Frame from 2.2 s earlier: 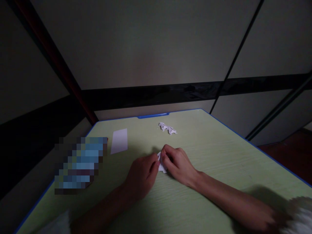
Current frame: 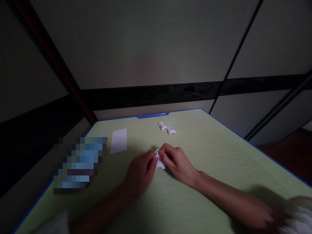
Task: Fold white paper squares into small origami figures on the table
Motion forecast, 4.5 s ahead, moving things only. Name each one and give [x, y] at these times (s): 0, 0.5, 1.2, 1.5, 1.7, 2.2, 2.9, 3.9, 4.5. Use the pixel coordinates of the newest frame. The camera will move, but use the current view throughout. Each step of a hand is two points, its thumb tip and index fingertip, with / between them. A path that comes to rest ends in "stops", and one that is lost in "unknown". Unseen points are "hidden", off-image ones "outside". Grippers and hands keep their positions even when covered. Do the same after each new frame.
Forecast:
white origami figure: [159, 159] [155, 152] [159, 147] [165, 142] [165, 143] [167, 141] [166, 142] [161, 132] [163, 131]
left hand: [156, 158]/[152, 168] [153, 154]/[150, 164] [150, 149]/[148, 158] [149, 149]/[149, 157] [150, 149]/[150, 158] [150, 150]/[150, 158] stops
right hand: [160, 153]/[161, 160] [160, 152]/[161, 159] [163, 147]/[164, 154] [171, 142]/[173, 145] [171, 153]/[172, 156] [172, 157]/[171, 154] [167, 157]/[169, 152] [164, 156]/[162, 151] [160, 150]/[160, 142]

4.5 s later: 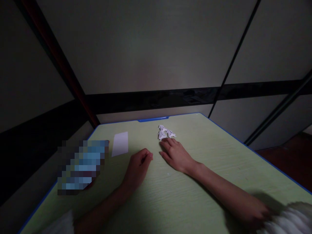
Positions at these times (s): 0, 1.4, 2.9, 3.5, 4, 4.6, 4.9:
white origami figure: [163, 135] [162, 132] [170, 128] [167, 127] [167, 126] stops
white origami figure: [171, 134] [171, 129] [174, 126] [174, 125] [175, 125] [172, 123] [172, 123]
right hand: [160, 152]/[160, 145] [161, 145]/[159, 135] [172, 132]/[173, 132] [168, 136]/[169, 135] [164, 139]/[165, 128] [169, 134]/[171, 128] [170, 133]/[173, 126]

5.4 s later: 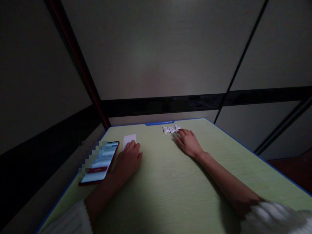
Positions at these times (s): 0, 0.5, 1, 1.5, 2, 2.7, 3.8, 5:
stack of white paper sheets: [129, 144] [142, 147] [150, 151] [149, 152] [150, 152] [145, 147] [134, 145] [134, 145]
single white paper sheet: hidden hidden hidden hidden [153, 143] [172, 138] [154, 157] [162, 157]
left hand: [140, 153]/[140, 153] [145, 157]/[144, 154] [149, 156]/[152, 158] [155, 157]/[150, 160] [151, 154]/[151, 160] [152, 157]/[153, 156] [156, 154]/[156, 155] [163, 167]/[164, 178]
right hand: [177, 137]/[176, 133] [161, 160]/[158, 154] [163, 156]/[163, 150] [162, 157]/[163, 151] [162, 153]/[161, 148] [177, 142]/[175, 138] [175, 144]/[175, 148] [166, 152]/[168, 154]

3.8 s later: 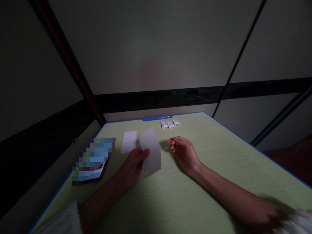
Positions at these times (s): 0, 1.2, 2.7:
single white paper sheet: [151, 153] [159, 153] [160, 156]
left hand: [153, 151]/[153, 151] [161, 163]/[162, 174] [158, 157]/[158, 148]
right hand: [173, 140]/[173, 143] [163, 148]/[166, 149] [162, 147]/[165, 151]

